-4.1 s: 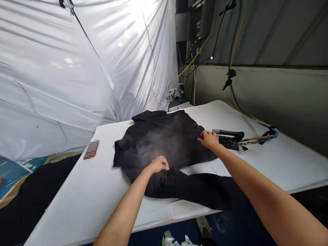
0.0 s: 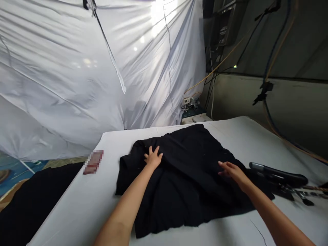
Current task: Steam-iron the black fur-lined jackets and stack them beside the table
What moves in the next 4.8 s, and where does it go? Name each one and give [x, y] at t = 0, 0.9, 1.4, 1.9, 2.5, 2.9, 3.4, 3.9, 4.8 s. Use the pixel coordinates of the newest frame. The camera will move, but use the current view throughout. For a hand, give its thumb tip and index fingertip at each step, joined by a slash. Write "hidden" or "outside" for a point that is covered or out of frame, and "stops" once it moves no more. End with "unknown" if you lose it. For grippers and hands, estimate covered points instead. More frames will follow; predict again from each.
black steam iron: [277, 182] [277, 182] [282, 185] [272, 170] [170, 155] [155, 149] [189, 202] [199, 156] [268, 181]
left hand: [161, 153]/[158, 148] [182, 166]/[177, 156] [192, 182]/[181, 167] [168, 170]/[162, 161] [130, 168]/[126, 161] [129, 171]/[126, 164] [127, 170]/[123, 163] [146, 168]/[147, 158] [179, 177]/[178, 167]
right hand: [219, 161]/[219, 168] [189, 182]/[189, 170] [260, 179]/[256, 165] [254, 152]/[253, 153] [157, 151]/[166, 148] [144, 145]/[154, 144] [167, 197]/[176, 189] [184, 146]/[194, 147] [266, 163]/[276, 170]

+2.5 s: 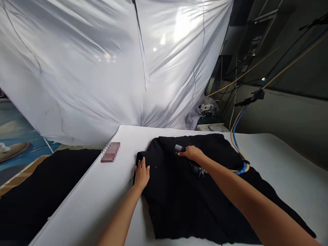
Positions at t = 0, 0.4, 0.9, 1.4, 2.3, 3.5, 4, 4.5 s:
black jacket: [205, 191] [205, 191] [205, 191] [205, 191] [205, 191] [190, 181] [193, 185] [214, 215]
black steam iron: [191, 161] [171, 151] [206, 214] [221, 169] [315, 217] [318, 223] stops
left hand: [147, 166]/[144, 158] [145, 168]/[143, 161] [145, 168]/[141, 159] [166, 170]/[168, 160] [196, 185]/[196, 175] [185, 140]/[183, 133] [201, 156]/[201, 156] [247, 198]/[256, 192]
right hand: [178, 154]/[185, 153] [163, 146]/[172, 146] [190, 205]/[197, 198] [207, 155]/[216, 158] [302, 192]/[312, 202] [235, 216]/outside [228, 208]/[245, 204] unknown

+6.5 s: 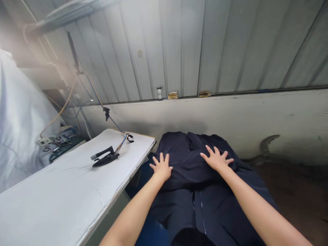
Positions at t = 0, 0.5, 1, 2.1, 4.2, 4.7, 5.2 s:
black jacket: [192, 181] [185, 169] [185, 169] hidden hidden hidden hidden
left hand: [172, 170]/[168, 159] [176, 172]/[173, 162] [115, 171]/[118, 164] unknown

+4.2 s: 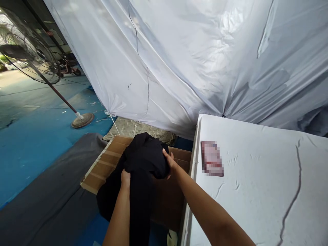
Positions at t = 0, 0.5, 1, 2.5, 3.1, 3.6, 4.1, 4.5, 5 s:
black jacket: [139, 171] [220, 198] hidden outside outside outside outside outside outside

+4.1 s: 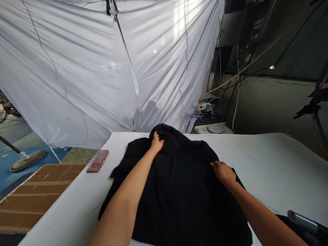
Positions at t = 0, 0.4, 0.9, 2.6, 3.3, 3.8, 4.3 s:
black jacket: [174, 188] [178, 189] [178, 183] [181, 162] [180, 177] [177, 159] [179, 165]
left hand: [163, 141]/[160, 132] [166, 169]/[167, 168] [128, 198]/[126, 177] [129, 157]/[130, 149] [151, 213]/[148, 191] [153, 175]/[149, 166] [121, 182]/[124, 178]
right hand: [213, 161]/[213, 165] [222, 148]/[224, 149] [201, 174]/[203, 169] [240, 136]/[238, 131] [222, 225]/[212, 205] [208, 180]/[206, 169] [237, 189]/[235, 186]

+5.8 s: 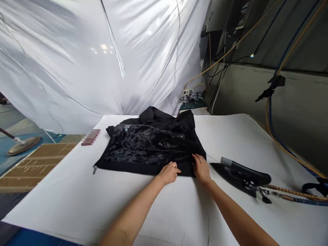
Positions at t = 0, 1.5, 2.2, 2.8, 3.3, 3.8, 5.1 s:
black jacket: [154, 145] [155, 144] [158, 145] [158, 145] [158, 145] [158, 145] [140, 141]
black steam iron: [242, 178] [242, 178] [220, 174] [202, 172] [200, 167] [189, 166] [138, 165]
left hand: [176, 174]/[182, 171] [203, 172]/[200, 160] [205, 173]/[201, 161] [163, 171]/[161, 166] [140, 168]/[142, 162] [145, 170]/[143, 162] [102, 158]/[105, 155]
right hand: [194, 163]/[192, 155] [199, 146]/[197, 143] unknown

